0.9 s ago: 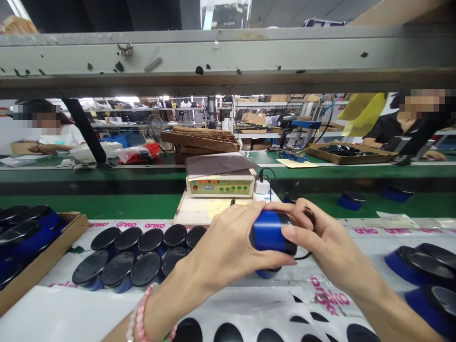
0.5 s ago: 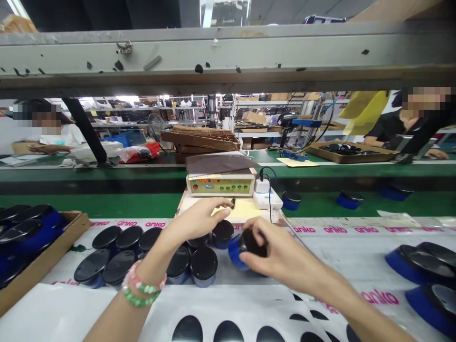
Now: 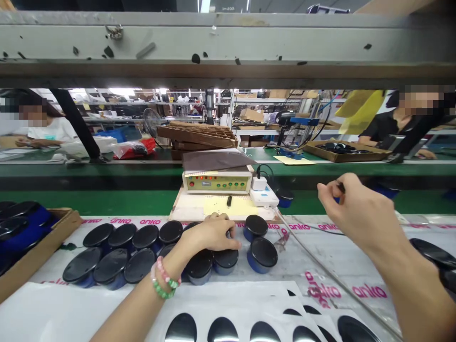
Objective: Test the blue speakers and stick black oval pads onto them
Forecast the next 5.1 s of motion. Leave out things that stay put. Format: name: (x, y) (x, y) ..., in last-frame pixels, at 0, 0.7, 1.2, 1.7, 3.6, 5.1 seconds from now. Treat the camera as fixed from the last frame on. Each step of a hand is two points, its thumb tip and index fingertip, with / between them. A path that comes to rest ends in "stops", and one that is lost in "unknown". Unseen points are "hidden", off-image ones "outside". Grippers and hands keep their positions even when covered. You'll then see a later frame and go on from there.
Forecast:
blue speaker with black top: (284, 199) (284, 199) (283, 197) (347, 234) stops
black test cable with plug: (341, 188) (321, 228) (307, 256) stops
black oval pad: hidden hidden hidden hidden (291, 325) (237, 267)
left hand: (242, 247)/(235, 239) (279, 278)/(262, 237) (270, 267)/(267, 237) (223, 234)/(223, 221) (209, 330)/(208, 285) (205, 227)/(200, 228)
right hand: (310, 190)/(329, 196) (262, 224)/(270, 221) (279, 198)/(282, 194) (344, 229)/(356, 229) (283, 293)/(286, 284) (244, 255)/(245, 266)

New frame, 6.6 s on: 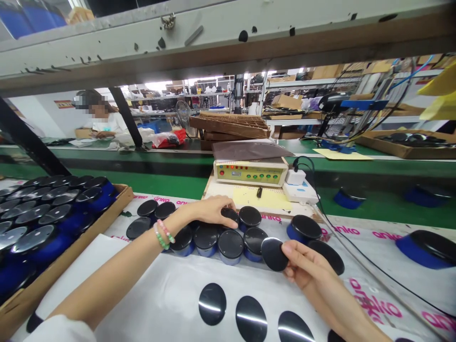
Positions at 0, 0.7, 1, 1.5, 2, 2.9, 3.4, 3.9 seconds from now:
blue speaker with black top: (326, 258) (326, 258) (326, 258) (326, 258) (326, 258) (314, 258) (337, 267) (302, 267)
black oval pad: (275, 254) (271, 245) (259, 244) (259, 243) (260, 244) (259, 242) (263, 241) (259, 240)
left hand: (233, 224)/(234, 211) (268, 266)/(250, 236) (263, 264)/(253, 235) (263, 265)/(254, 236) (263, 264)/(254, 235) (267, 262)/(261, 226) (258, 253)/(285, 246) outside
right hand: (284, 244)/(284, 255) (282, 233)/(277, 241) (272, 234)/(276, 248) (269, 235)/(273, 247) (269, 237)/(274, 248) (291, 241)/(307, 243) (341, 270)/(323, 249) (306, 279)/(282, 254)

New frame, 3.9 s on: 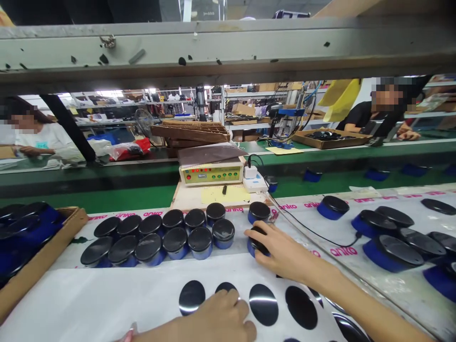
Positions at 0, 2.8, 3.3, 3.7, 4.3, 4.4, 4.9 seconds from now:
blue speaker with black top: (258, 242) (247, 233) stops
black oval pad: hidden outside (268, 288) (257, 256) (247, 227) stops
left hand: outside/(236, 331) (243, 341)/(244, 298) (225, 322)/(243, 286) (241, 293)/(238, 254) (247, 246)/(239, 224) stops
right hand: (259, 249)/(242, 235) outside/(270, 336) unknown

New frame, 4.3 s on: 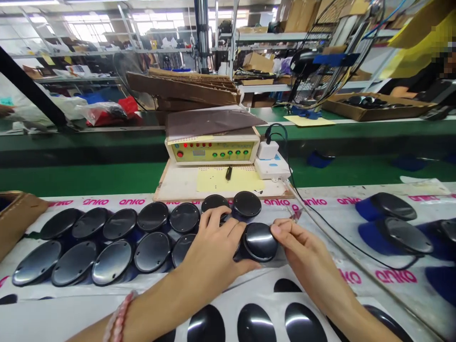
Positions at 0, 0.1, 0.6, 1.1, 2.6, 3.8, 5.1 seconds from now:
black oval pad: (304, 324) (304, 324) (304, 324) (304, 324) (374, 254) (249, 205) (249, 206)
left hand: (258, 266)/(248, 230) (259, 265)/(248, 230) (260, 264)/(247, 230) (260, 265)/(248, 229) (254, 271)/(265, 240) (243, 219)/(240, 171) (244, 222)/(244, 183)
right hand: (274, 226)/(282, 242) (273, 226)/(280, 241) (269, 228)/(277, 242) (269, 228)/(277, 241) (394, 252)/(400, 230) (258, 197)/(262, 206) (256, 203)/(266, 210)

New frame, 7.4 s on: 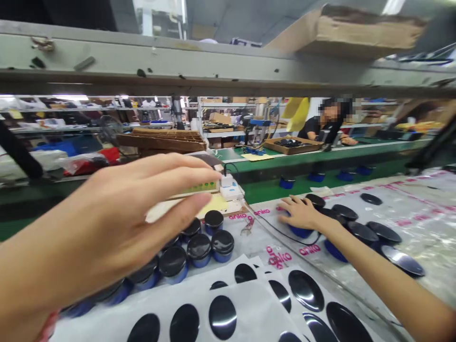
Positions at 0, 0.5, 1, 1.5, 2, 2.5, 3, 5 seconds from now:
black oval pad: (223, 316) (223, 316) (215, 328) (195, 217) (193, 228) (194, 228) (192, 228) (189, 224)
left hand: (203, 204)/(224, 182) outside/(197, 310) outside/(185, 303) (181, 240)/(177, 206) (189, 240)/(182, 204) (187, 241)/(183, 204) (187, 240)/(183, 204) (179, 282)/(160, 255)
right hand: (282, 211)/(281, 205) (244, 268)/(235, 262) (218, 320)/(205, 338) (192, 202)/(200, 209) (193, 210)/(197, 218) (195, 213)/(198, 219) (195, 213)/(199, 218) (189, 233)/(199, 243)

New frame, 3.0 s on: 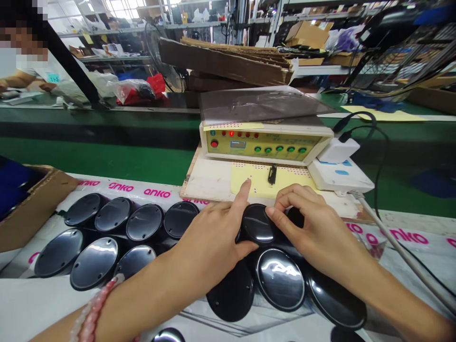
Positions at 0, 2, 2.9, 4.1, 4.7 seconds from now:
black oval pad: hidden outside (229, 283) (232, 275) (231, 275)
left hand: (248, 242)/(250, 180) outside/(208, 274) (235, 312)/(212, 261) (225, 326)/(249, 301) (222, 330)/(251, 315)
right hand: (274, 206)/(280, 217) outside/(322, 338) (246, 269)/(248, 279) (241, 236)/(244, 211) (208, 192)/(213, 203)

